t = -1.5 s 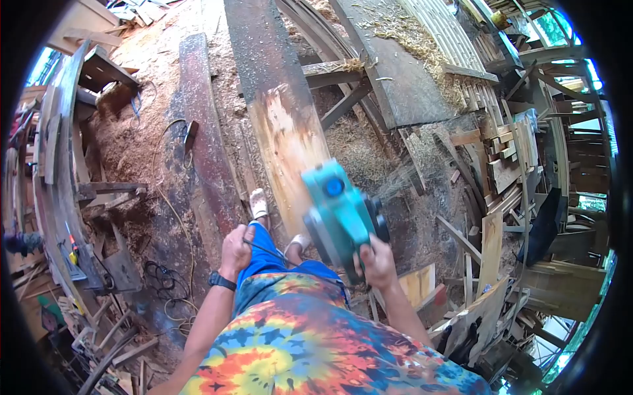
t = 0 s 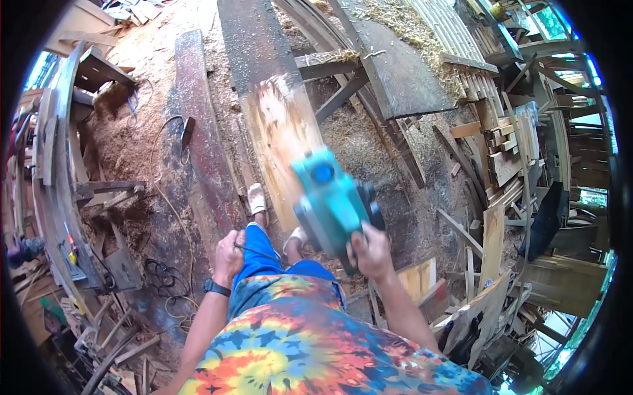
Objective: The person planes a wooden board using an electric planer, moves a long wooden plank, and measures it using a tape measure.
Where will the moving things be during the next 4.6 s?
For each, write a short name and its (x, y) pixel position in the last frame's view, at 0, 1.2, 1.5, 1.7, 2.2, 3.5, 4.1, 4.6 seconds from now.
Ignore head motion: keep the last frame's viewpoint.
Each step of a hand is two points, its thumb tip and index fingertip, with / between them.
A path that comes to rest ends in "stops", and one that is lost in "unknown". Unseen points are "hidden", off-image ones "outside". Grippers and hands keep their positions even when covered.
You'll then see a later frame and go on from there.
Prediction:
teal electric planer: (334, 205) (386, 236) (388, 255) (379, 260) (352, 255) (310, 222) stops
black power cord: (269, 253) (283, 267) (291, 280) (282, 276) (271, 259) (302, 240) stops
left hand: (244, 231)/(240, 243) (266, 248)/(253, 248) (267, 248)/(254, 247) (258, 239)/(246, 239) (275, 233)/(272, 205) (299, 219)/(265, 213) (296, 220)/(267, 218) (300, 218)/(272, 218)
right hand: (355, 237)/(348, 237) (404, 259)/(383, 249) (405, 262)/(386, 264) (397, 259)/(380, 261) (356, 249)/(351, 252) (311, 203)/(312, 203) (315, 204)/(316, 205) (316, 204)/(316, 205)

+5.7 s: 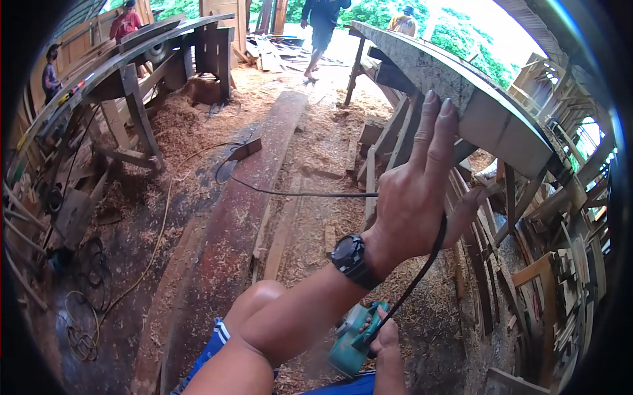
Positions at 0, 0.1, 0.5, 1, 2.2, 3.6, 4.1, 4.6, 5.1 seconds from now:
black power cord: (423, 272) (425, 271) (423, 273) (422, 274) (437, 294) (429, 312) stops
left hand: (475, 189)/(439, 102) (475, 189)/(439, 103) (472, 192)/(436, 106) (470, 194)/(436, 108) (477, 191)/(427, 98) (465, 180)/(440, 106) stops

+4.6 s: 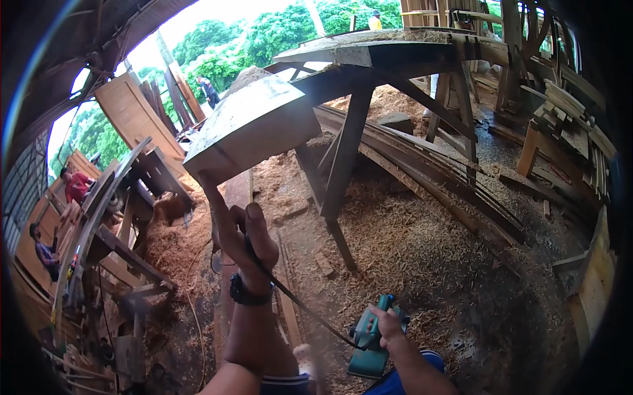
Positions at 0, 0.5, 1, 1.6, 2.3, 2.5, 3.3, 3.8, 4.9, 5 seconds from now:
black power cord: (299, 302) (302, 304) (312, 306) (299, 314) (300, 313) (300, 311) (293, 307) (284, 301) (335, 285) (337, 285)
left hand: (249, 204)/(201, 178) (246, 205)/(201, 177) (245, 205)/(200, 177) (258, 205)/(213, 176) (262, 213)/(255, 227) (266, 214)/(255, 227) (261, 214)/(246, 233) (258, 210)/(237, 216) (321, 269)/(312, 268) (323, 269)/(314, 267)
right hand: (370, 305)/(374, 309) (370, 305)/(374, 311) (371, 303)/(375, 310) (365, 304)/(368, 310) (373, 305)/(375, 310) (373, 304)/(375, 309) (372, 301)/(374, 308) (372, 295)/(373, 301) (382, 296)/(382, 303) (382, 297)/(382, 304)

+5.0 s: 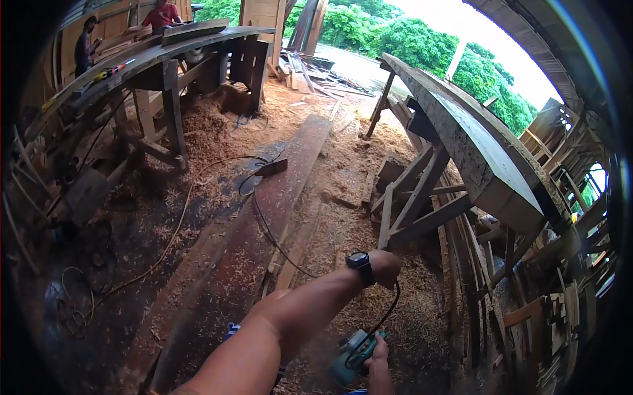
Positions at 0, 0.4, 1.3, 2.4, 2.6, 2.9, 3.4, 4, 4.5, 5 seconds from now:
teal electric planer: (356, 355) (359, 352) (356, 353) (483, 373) hidden (593, 241) (547, 169) (472, 89) (553, 168) (532, 152)
black power cord: (390, 309) (386, 305) (382, 304) hidden hidden hidden (476, 254) (467, 159) (442, 221) (458, 225)
left hand: (390, 290)/(380, 281) (384, 287)/(380, 277) (385, 287)/(374, 278) (338, 304)/(318, 301) (352, 302)/(324, 296) (372, 254)/(342, 255) (428, 154)/(401, 171) (426, 79)/(409, 103) (411, 123)/(393, 146) (420, 143)/(402, 158)
right hand: (377, 331)/(371, 336) (378, 331)/(365, 337) (377, 330)/(369, 336) (540, 339)/(509, 359) unknown

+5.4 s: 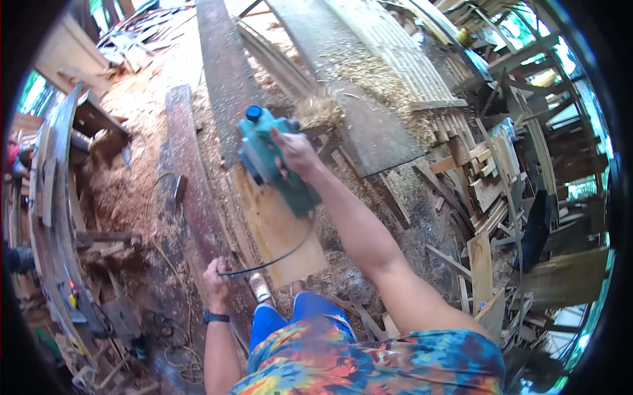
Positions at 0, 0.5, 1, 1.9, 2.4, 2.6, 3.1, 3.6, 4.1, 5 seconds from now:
teal electric planer: (274, 156) (299, 170) (381, 140) (383, 122) stops
long thick partly planed plank: (240, 148) (240, 148) (240, 148) (244, 124) (238, 123) (232, 122) (243, 122) (248, 130) (272, 155) (272, 155)
black power cord: (277, 259) (320, 254) (363, 248) (324, 191) (324, 191) (324, 191) (324, 191) (324, 191) hidden hidden
left hand: (221, 258)/(227, 264) (279, 312)/(272, 316) (369, 313)/(365, 300) (283, 266)/(288, 260) (278, 266)/(283, 264) (288, 283)/(268, 280) (313, 275)/(278, 277) (314, 270)/(278, 271) (285, 299)/(277, 289) (319, 307)/(325, 297)
right hand: (272, 129)/(273, 153) (299, 177)/(301, 168) (389, 127)/(392, 123) (316, 237)/(324, 229) (301, 239)/(311, 235) (297, 235)/(286, 238) (293, 230)/(275, 236) (303, 239)/(288, 249) (328, 270)/(322, 268) (337, 343)/(334, 341)

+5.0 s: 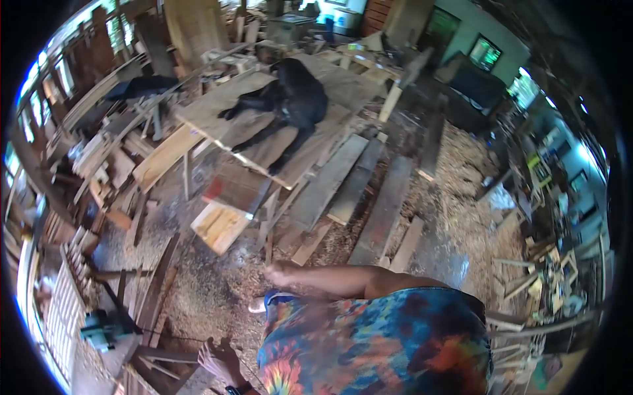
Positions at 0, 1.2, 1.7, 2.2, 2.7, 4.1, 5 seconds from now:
long thin wooden strip: (158, 101) (158, 101) (158, 101) (158, 101) (158, 101) (158, 101) (111, 150)
left hand: (221, 341)/(211, 341) (216, 337)/(214, 341) (191, 281)/(193, 291) (160, 254)/(162, 264) (130, 230)/(134, 236) (89, 201)/(90, 210) (88, 181)/(83, 175)
right hand: (269, 278)/(271, 279) (276, 235)/(280, 235) (235, 219)/(238, 217) (179, 206)/(180, 205) (158, 190)/(158, 189) (123, 145)/(127, 149) (133, 136)/(133, 139)

